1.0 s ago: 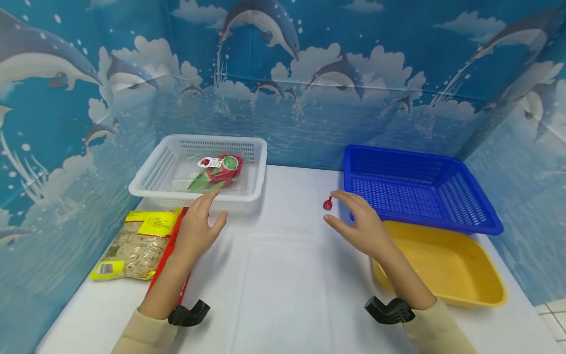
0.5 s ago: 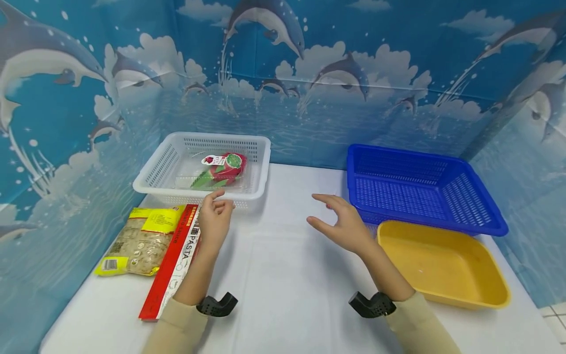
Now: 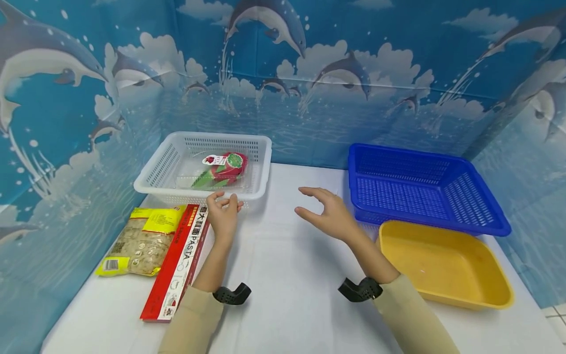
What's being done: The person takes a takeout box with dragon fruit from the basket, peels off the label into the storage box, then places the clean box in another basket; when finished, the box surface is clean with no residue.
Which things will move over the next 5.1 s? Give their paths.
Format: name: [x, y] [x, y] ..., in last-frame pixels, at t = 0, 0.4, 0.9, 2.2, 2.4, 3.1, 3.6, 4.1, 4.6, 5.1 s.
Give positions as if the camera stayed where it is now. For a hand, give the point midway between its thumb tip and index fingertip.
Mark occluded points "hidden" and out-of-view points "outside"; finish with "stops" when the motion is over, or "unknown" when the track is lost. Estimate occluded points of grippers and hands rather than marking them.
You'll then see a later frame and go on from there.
clear plastic takeout box with dragon fruit: [215, 170] [215, 170] [215, 170] [214, 171] [212, 172] [207, 173] [207, 172] [208, 165] [211, 160] [222, 154]
white label with dragon fruit picture: [214, 160] [214, 160] [214, 160] [214, 160] [211, 160] [206, 159] [209, 159] [209, 152] [210, 146] [222, 138]
right hand: [305, 199] [286, 185] [261, 159] [249, 163] [251, 165] [248, 166] [242, 161] [244, 155] [250, 150] [265, 142]

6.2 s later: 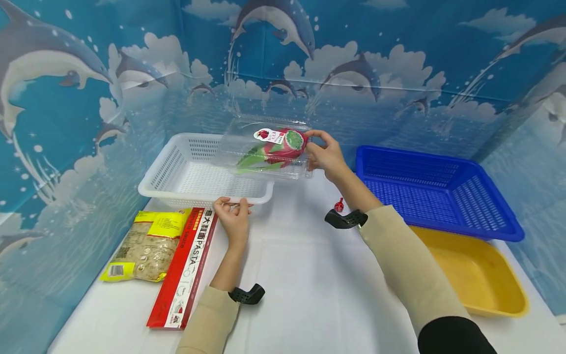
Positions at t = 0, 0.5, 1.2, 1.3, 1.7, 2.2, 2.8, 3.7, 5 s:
clear plastic takeout box with dragon fruit: [267, 149] [290, 150] [311, 155] [313, 157] [320, 165] [317, 186] [319, 213] [316, 246] [313, 250]
white label with dragon fruit picture: [269, 136] [293, 136] [317, 142] [319, 144] [325, 152] [323, 173] [321, 201] [318, 237] [316, 240]
right hand: [314, 140] [341, 141] [366, 150] [368, 152] [376, 160] [375, 181] [376, 207] [371, 242] [366, 244]

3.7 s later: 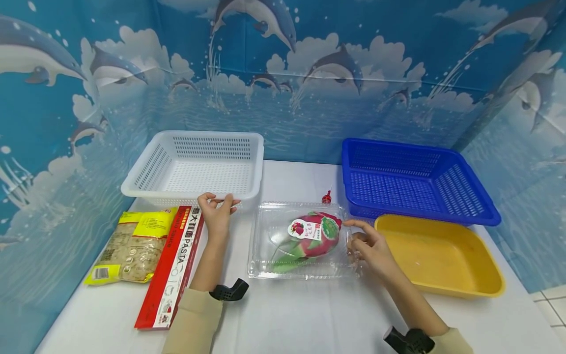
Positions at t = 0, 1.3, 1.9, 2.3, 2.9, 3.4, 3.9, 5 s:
white label with dragon fruit picture: [304, 230] [303, 233] [303, 233] [303, 233] [302, 234] [302, 234] [302, 233] [318, 232]
left hand: [231, 196] [238, 200] [262, 220] [267, 227] stops
right hand: [357, 233] [352, 236] [340, 234] [328, 229] [327, 230] [324, 228] [324, 223] [343, 222]

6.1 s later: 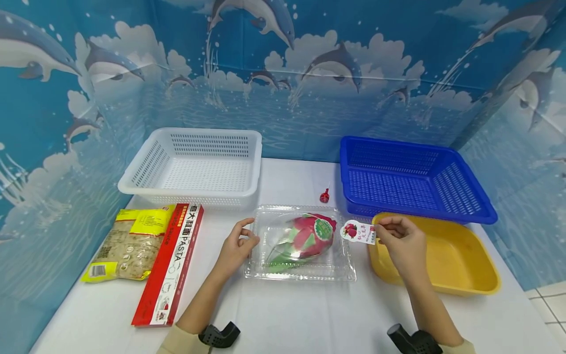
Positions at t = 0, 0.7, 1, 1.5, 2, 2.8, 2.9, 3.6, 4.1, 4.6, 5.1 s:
clear plastic takeout box with dragon fruit: [299, 242] [299, 242] [299, 242] [301, 242] [301, 243] [296, 246] [296, 246] [295, 242] [301, 231] [312, 213] [332, 188]
white label with dragon fruit picture: [358, 232] [387, 237] [401, 240] [395, 255] [391, 258] stops
left hand: [264, 229] [265, 228] [265, 227] [267, 228] [270, 234] [263, 238] [263, 238] [259, 234] [260, 223] [270, 202] [290, 175]
right hand: [387, 225] [418, 229] [427, 233] [417, 245] [415, 246] [430, 228] [434, 224] [441, 210] stops

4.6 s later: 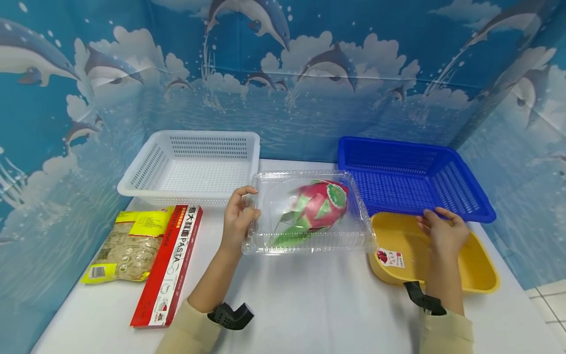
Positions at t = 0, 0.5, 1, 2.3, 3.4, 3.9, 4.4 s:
clear plastic takeout box with dragon fruit: [308, 212] [327, 188] [355, 170] [403, 165] [396, 177] [400, 181] [406, 181]
left hand: [266, 202] [286, 175] [314, 146] [374, 138] [385, 154] [387, 158] [388, 164]

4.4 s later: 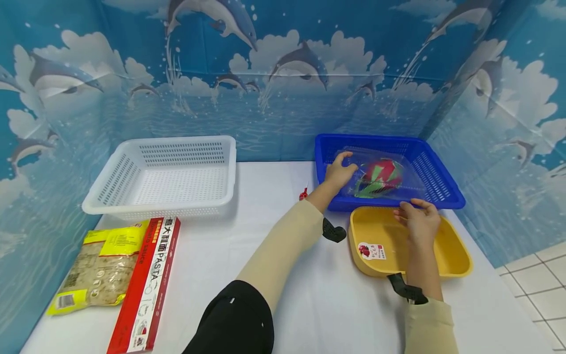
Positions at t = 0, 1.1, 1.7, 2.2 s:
left hand: [363, 159] [351, 161] [354, 156] [348, 168]

